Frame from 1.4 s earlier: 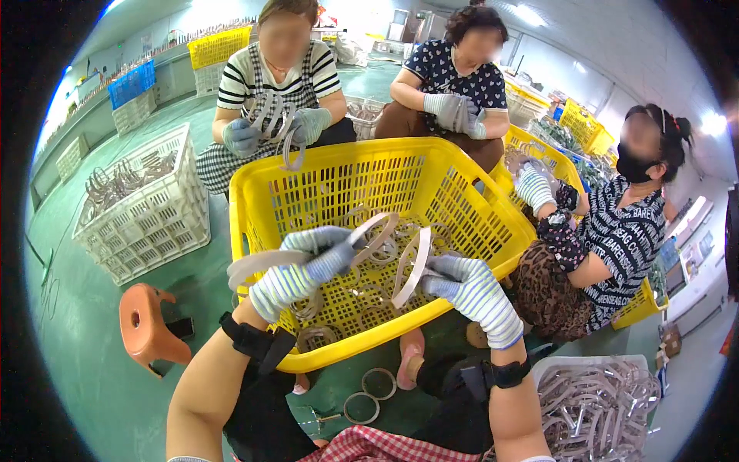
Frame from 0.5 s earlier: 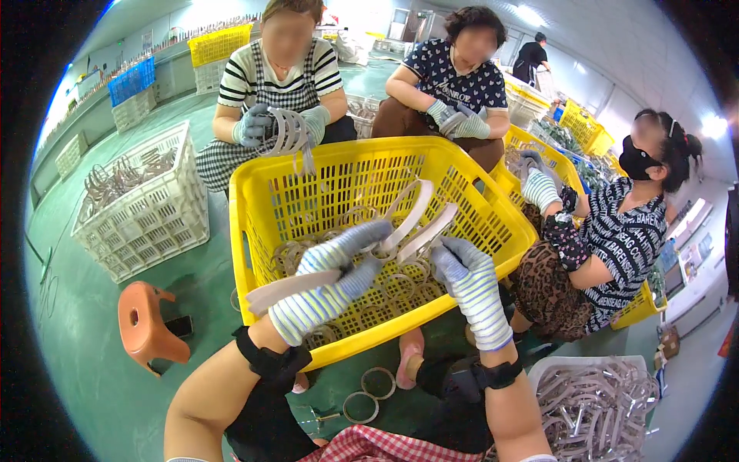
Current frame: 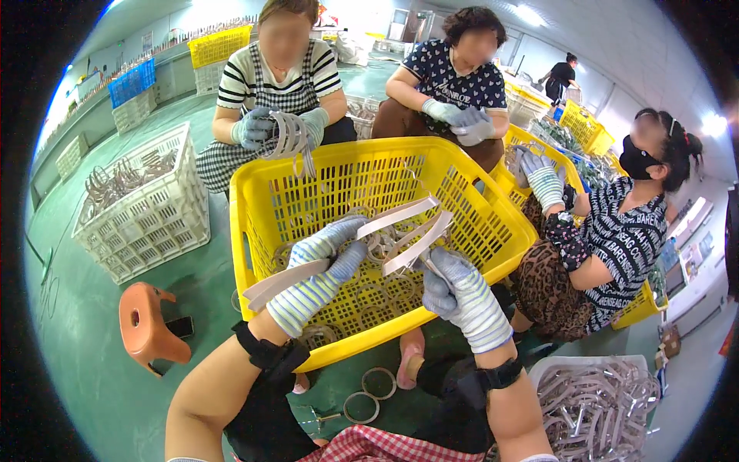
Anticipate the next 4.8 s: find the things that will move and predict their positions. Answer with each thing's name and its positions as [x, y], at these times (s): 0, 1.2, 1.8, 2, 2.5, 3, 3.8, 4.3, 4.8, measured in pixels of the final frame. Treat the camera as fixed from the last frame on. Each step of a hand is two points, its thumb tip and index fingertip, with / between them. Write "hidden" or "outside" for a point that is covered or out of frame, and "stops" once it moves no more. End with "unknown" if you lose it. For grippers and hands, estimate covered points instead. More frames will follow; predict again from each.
wire rack with metal rings: [408, 231] [407, 228] [439, 290] [445, 279] [465, 254] [409, 237] [399, 237] stops
single metal ring: [285, 281] [285, 283] [345, 306] [355, 295] [300, 285] [262, 250] [264, 257] [258, 258] [271, 265]
left hand: [362, 249]/[366, 227] [362, 252]/[362, 223] [394, 350]/[404, 330] [388, 355]/[387, 339] [372, 266]/[393, 250] [338, 229]/[350, 236] [342, 234]/[351, 235] [329, 222]/[340, 206] [352, 244]/[355, 227]
right hand: [438, 252]/[418, 268] [423, 254]/[412, 263] [394, 317]/[384, 284] [396, 301]/[385, 274] [440, 252]/[434, 243] [428, 269]/[426, 256] [426, 273]/[426, 256] [429, 268]/[425, 273] [434, 265]/[421, 276]

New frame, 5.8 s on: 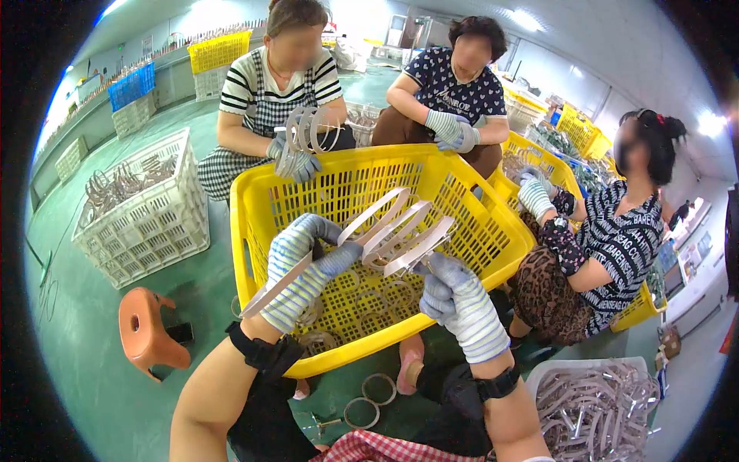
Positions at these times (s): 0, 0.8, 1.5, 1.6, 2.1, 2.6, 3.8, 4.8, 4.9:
wire rack with metal rings: [396, 230] [392, 235] [413, 231] [409, 235] [409, 234] [407, 232] [407, 236] [395, 235] [395, 235]
single metal ring: [277, 285] [276, 285] [277, 287] [277, 287] [269, 295] [275, 299] [270, 292] [292, 307] [292, 307]
left hand: [354, 253]/[339, 243] [351, 250]/[337, 240] [349, 247]/[347, 217] [350, 248]/[352, 220] [348, 267]/[330, 254] [353, 263]/[332, 260] [352, 257]/[350, 222] [369, 270]/[362, 207] [368, 269]/[363, 207]
right hand: [437, 256]/[424, 271] [426, 262]/[418, 271] [452, 259]/[436, 278] [449, 260]/[436, 279] [447, 255]/[446, 273] [446, 250]/[433, 260] [438, 266]/[429, 269] [410, 277]/[407, 274] [410, 277]/[407, 274]

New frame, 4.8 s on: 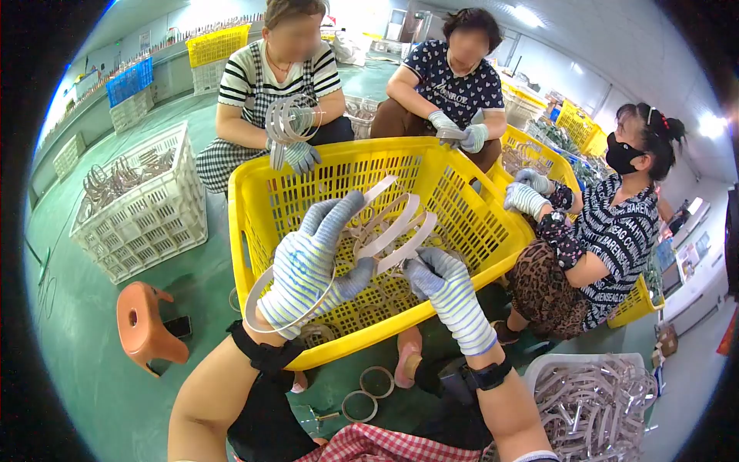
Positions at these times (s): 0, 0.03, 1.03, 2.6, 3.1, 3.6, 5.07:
wire rack with metal rings: [393, 225] [392, 225] [392, 219] hidden [648, 443] hidden hidden
single metal ring: [289, 298] [288, 298] [265, 282] hidden hidden hidden [321, 236]
left hand: [366, 260]/[359, 197] [365, 259]/[360, 197] [328, 233]/[310, 183] unknown
right hand: [408, 268]/[404, 265] [408, 268]/[405, 265] [418, 255]/[408, 262] unknown

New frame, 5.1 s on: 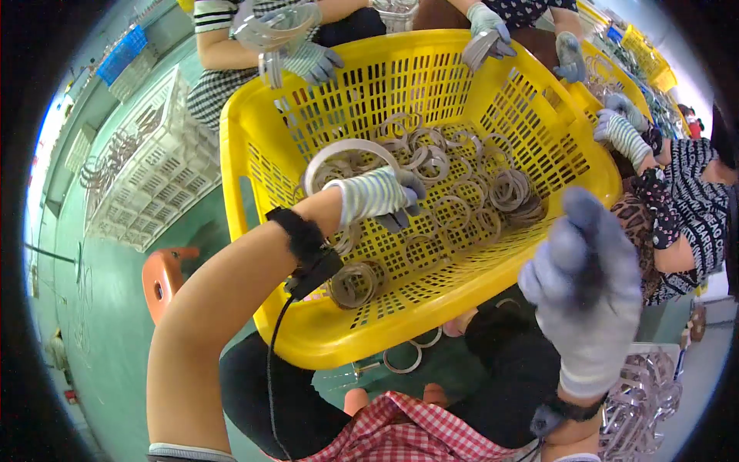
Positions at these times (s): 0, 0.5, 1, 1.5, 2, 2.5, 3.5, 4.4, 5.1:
single metal ring: [350, 167] [370, 254] [371, 260] hidden hidden hidden hidden hidden hidden
stack of metal rings: [356, 284] [356, 284] [362, 293] [444, 236] [450, 385] [372, 341] [398, 402] [408, 435] [398, 400]
left hand: [420, 199]/[424, 196] [366, 273]/[374, 273] [360, 281]/[359, 280] [414, 234]/[412, 213] [442, 291]/[445, 227] [430, 290]/[439, 246] [436, 295]/[448, 255] [432, 299]/[442, 231] [425, 277]/[436, 233]
right hand: [612, 219]/[562, 179] [684, 273]/[698, 233] [680, 209]/[649, 166] [606, 184]/[576, 169] [448, 223]/[422, 205] [419, 247]/[395, 209] [466, 237]/[413, 194] [473, 236]/[430, 196] [471, 239]/[429, 203]

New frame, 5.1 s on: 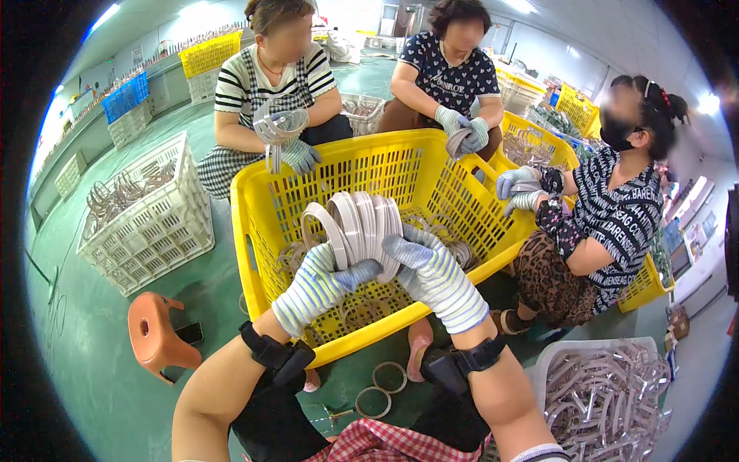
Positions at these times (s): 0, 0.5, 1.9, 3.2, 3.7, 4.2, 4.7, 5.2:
stack of metal rings: [358, 233] [359, 227] [350, 232] [349, 258] [348, 268] [347, 267] [375, 246] [362, 237]
left hand: [374, 268]/[379, 247] [371, 264]/[375, 237] [372, 278]/[375, 251] [378, 304]/[386, 277] [385, 325]/[396, 316] [352, 352]/[391, 336] [382, 289]/[377, 267] [354, 250]/[356, 236]
right hand: [393, 237]/[373, 228] [395, 237]/[385, 224] [387, 246]/[372, 234] [352, 276]/[343, 255] [364, 265]/[344, 269] [353, 305]/[326, 289] [394, 223]/[381, 227] [429, 210]/[412, 211]

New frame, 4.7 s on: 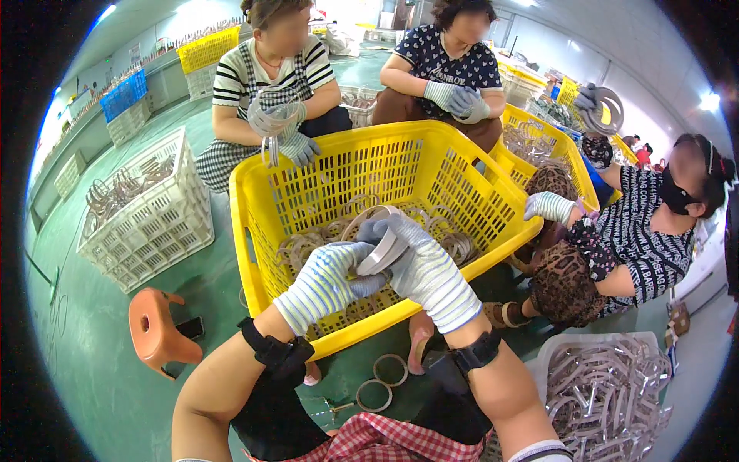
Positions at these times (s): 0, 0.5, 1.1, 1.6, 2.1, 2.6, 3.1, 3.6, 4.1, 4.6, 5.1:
stack of metal rings: [376, 240] [363, 230] [369, 270] [390, 266] [392, 272] [387, 270] [391, 271] [384, 266] [369, 245] [370, 259] [381, 234]
left hand: [384, 284]/[379, 261] [355, 244]/[358, 230] [363, 324]/[373, 311] [381, 327]/[392, 297] [388, 315]/[396, 300] [390, 296]/[396, 299] [395, 325]/[405, 312] [391, 319]/[398, 308] [388, 303]/[394, 282] [378, 313]/[392, 291] [378, 290]/[380, 251]
right hand: [397, 217]/[383, 221] [432, 203]/[415, 204] [378, 261]/[358, 246] [398, 243]/[387, 222] [405, 247]/[386, 228] [394, 253]/[379, 234] [397, 256]/[386, 228] [402, 253]/[389, 229] [410, 227]/[392, 227] [387, 268]/[364, 253] [391, 243]/[379, 228]

